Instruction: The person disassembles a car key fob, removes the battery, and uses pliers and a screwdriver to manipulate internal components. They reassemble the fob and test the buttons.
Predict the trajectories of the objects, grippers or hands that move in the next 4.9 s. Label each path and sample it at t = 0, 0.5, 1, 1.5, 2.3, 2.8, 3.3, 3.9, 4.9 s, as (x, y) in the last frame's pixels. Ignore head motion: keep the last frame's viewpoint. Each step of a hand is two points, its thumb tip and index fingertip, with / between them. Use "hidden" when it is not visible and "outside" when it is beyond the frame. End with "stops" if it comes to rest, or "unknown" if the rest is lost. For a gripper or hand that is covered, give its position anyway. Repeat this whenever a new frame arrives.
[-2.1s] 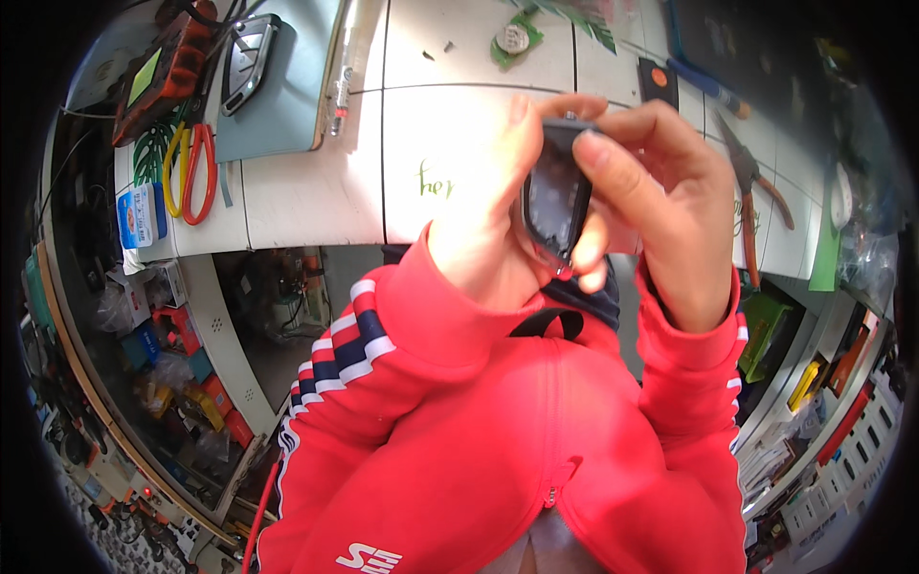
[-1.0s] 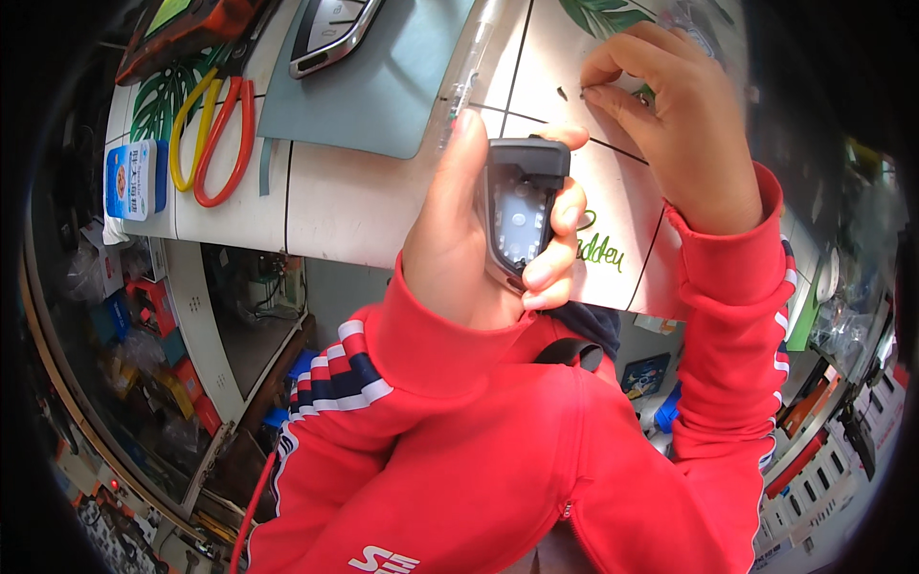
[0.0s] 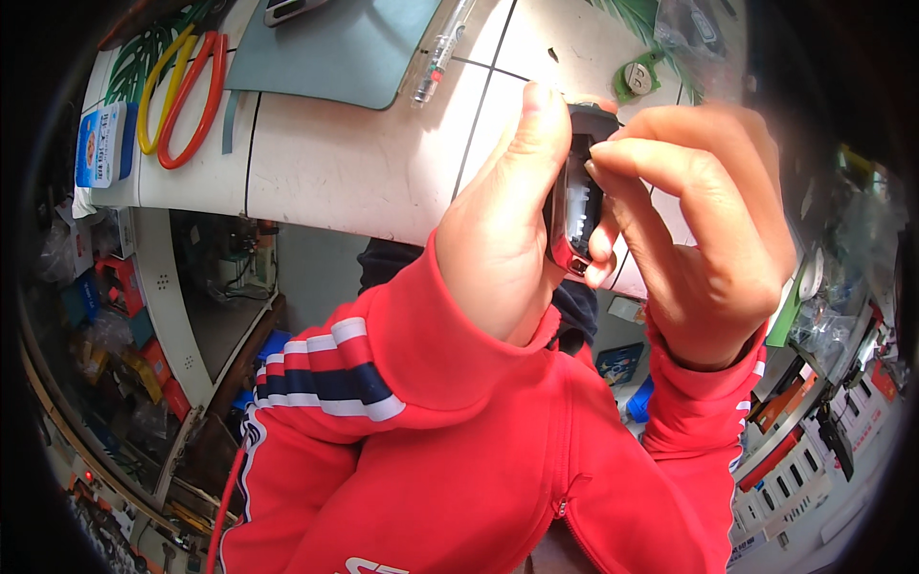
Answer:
black key fob shell: (577, 194) (562, 178) (581, 197) (593, 196) (600, 192) (624, 207) (622, 204) (615, 198) (612, 205)
blue-handled screwdriver: (750, 165) (750, 165) (750, 165) (747, 159) (782, 217) (739, 268) (734, 287) (733, 286) (732, 294)
left hand: (518, 87)/(632, 125) (547, 101)/(625, 110) (597, 132)/(623, 134) (554, 81)/(647, 143) (567, 89)/(639, 128) (615, 104)/(664, 150) (629, 116)/(645, 141) (618, 111)/(637, 136) (608, 109)/(650, 138)
right hand: (629, 149)/(627, 128) (750, 222)/(771, 204) (768, 267)/(777, 257) (752, 179)/(766, 165) (777, 241)/(805, 230) (760, 309)/(782, 279) (736, 331)/(777, 316) (721, 334)/(782, 305) (729, 344)/(780, 320)

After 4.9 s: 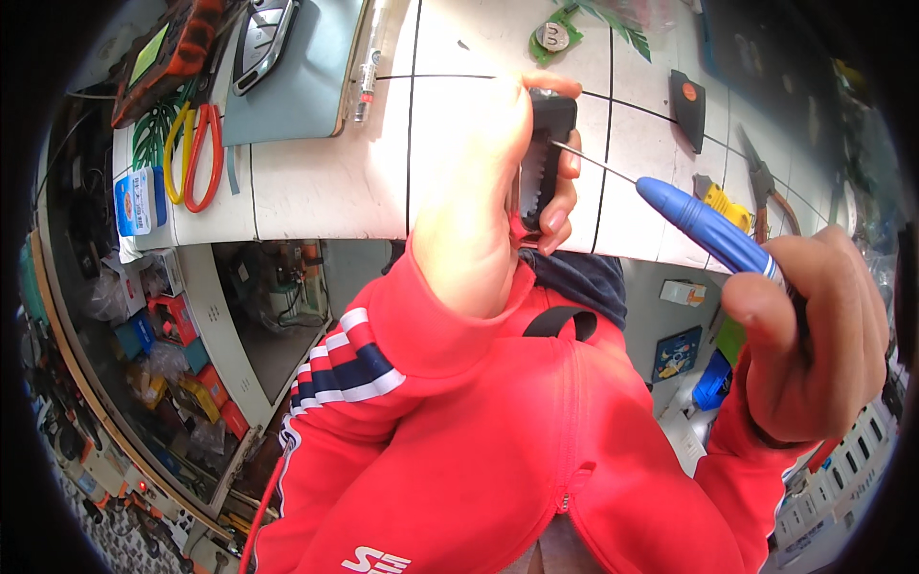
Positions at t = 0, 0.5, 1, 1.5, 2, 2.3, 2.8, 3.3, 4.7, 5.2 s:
black key fob shell: (543, 162) (533, 162) (542, 158) (551, 160) (554, 157) (549, 153) (550, 158) (558, 129) (398, 149) (405, 145)
blue-handled screwdriver: (686, 215) (685, 215) (686, 220) (694, 220) (701, 220) (695, 215) (694, 226) (663, 229) hidden (508, 74)
left hand: (486, 73)/(576, 88) (470, 79)/(564, 88) (478, 76)/(568, 86) (499, 70)/(578, 86) (501, 65)/(583, 85) (493, 64)/(578, 81) (497, 64)/(578, 80) (531, 79)/(587, 82) (302, 103)/(416, 54) (297, 90)/(423, 40)
right hand: (717, 284)/(774, 242) (693, 289)/(770, 238) (693, 303)/(751, 243) (714, 292)/(762, 253) (704, 300)/(771, 231) (719, 294)/(769, 241) (722, 282)/(765, 250) (693, 302)/(701, 232) (469, 40)/(475, 13) (534, 72)/(526, 46)

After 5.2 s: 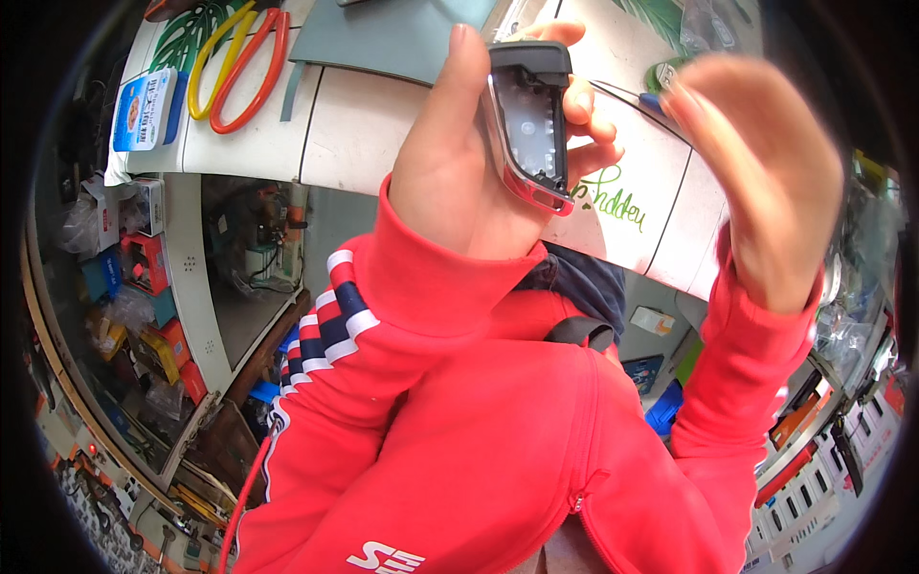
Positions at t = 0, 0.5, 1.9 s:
black key fob shell: (530, 126) (619, 150) (544, 116)
left hand: (435, 22)/(576, 34) (519, 43)/(633, 59) (473, 20)/(597, 24)
right hand: (681, 114)/(676, 87) (622, 243)/(641, 233) (710, 152)/(712, 119)

